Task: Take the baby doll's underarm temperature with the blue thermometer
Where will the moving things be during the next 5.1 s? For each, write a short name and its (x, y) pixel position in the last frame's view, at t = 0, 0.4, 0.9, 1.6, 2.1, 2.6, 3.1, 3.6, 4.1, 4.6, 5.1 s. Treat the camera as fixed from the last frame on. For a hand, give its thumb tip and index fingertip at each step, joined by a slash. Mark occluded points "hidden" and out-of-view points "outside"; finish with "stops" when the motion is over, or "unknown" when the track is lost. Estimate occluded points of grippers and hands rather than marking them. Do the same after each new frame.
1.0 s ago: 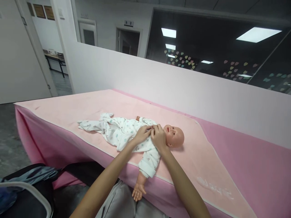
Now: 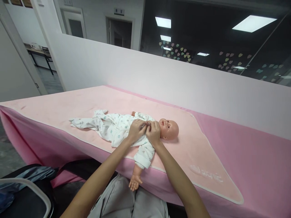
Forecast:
left hand: (146, 125)/(148, 125) (138, 127)/(141, 128) (138, 126)/(140, 126) (135, 129)/(137, 128) (128, 131)/(129, 130) (124, 130)/(126, 131) (130, 134)/(130, 130) (130, 134)/(131, 131) (126, 131)/(128, 132) (125, 131)/(127, 132) (128, 134)/(130, 130)
right hand: (151, 126)/(147, 123) (152, 127)/(148, 124) (139, 129)/(138, 126) (141, 128)/(141, 129) stops

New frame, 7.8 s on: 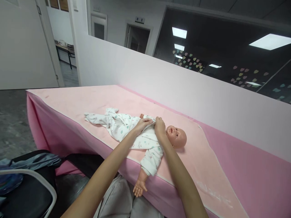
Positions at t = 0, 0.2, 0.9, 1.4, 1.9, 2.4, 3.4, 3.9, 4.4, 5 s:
left hand: (154, 122)/(154, 122) (152, 118)/(153, 121) (152, 118)/(146, 121) stops
right hand: (159, 122)/(156, 121) (157, 124)/(155, 124) (173, 128)/(170, 129) (186, 129)/(176, 130) (189, 130)/(187, 127) (184, 133)/(177, 131) (184, 131)/(182, 128) (193, 135)/(192, 132) (185, 130)/(179, 129) (189, 132)/(188, 129)

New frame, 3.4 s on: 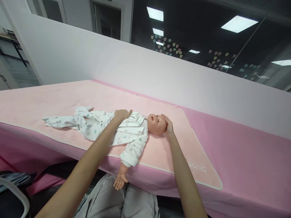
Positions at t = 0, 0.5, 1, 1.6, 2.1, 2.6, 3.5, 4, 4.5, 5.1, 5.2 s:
left hand: (132, 111)/(126, 115) (132, 111)/(126, 115) (132, 111)/(126, 115) (132, 111)/(126, 115) (131, 111)/(126, 115) (131, 111)/(126, 115) (131, 111)/(127, 114) (132, 111)/(127, 115) (138, 125)/(142, 120) (132, 109)/(132, 112) (132, 110)/(132, 112)
right hand: (164, 117)/(162, 115) (173, 120)/(173, 117) (164, 117)/(160, 116) (169, 118)/(168, 115) (160, 118)/(161, 114) unknown

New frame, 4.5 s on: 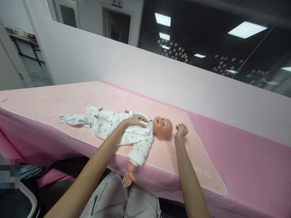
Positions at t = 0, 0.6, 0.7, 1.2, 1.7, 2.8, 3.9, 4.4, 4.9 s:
blue-ended thermometer: hidden hidden hidden (151, 111) (152, 106) (154, 104) (153, 107) (155, 106) (160, 105)
left hand: (145, 126)/(148, 122) (139, 111)/(139, 114) (139, 112)/(139, 113) (143, 118)/(145, 119) (137, 107)/(139, 109) (137, 109)/(139, 111) (138, 109)/(140, 111) (140, 113)/(141, 111) (143, 118)/(144, 115)
right hand: (179, 120)/(178, 120) (144, 117)/(144, 118) (144, 117)/(144, 117) (159, 106)/(160, 113) (158, 100)/(163, 108) (162, 98)/(168, 106) (161, 97)/(168, 106) (162, 98)/(168, 106) (165, 98)/(169, 107)

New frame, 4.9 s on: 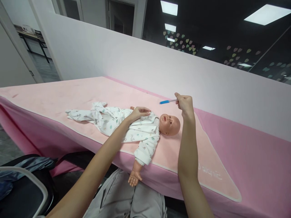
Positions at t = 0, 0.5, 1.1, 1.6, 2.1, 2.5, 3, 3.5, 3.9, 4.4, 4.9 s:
blue-ended thermometer: (169, 101) (169, 110) (162, 136) (162, 143) (163, 142) (164, 141) stops
left hand: (150, 114)/(151, 112) (153, 123)/(154, 122) (153, 119)/(152, 120) (152, 119)/(152, 119) (152, 119)/(153, 117) (152, 118)/(153, 117) (152, 120)/(153, 119) (151, 122)/(153, 121) (151, 124)/(153, 122) (150, 122)/(154, 122) (149, 121)/(148, 122)
right hand: (175, 93)/(179, 103) (181, 97)/(185, 110) (167, 129)/(169, 137) (162, 148)/(162, 153) (158, 129)/(155, 129) (150, 122)/(149, 123) (154, 123)/(152, 121) (155, 123)/(152, 121) (154, 123)/(153, 120) (154, 122)/(152, 120) (153, 123)/(150, 124)

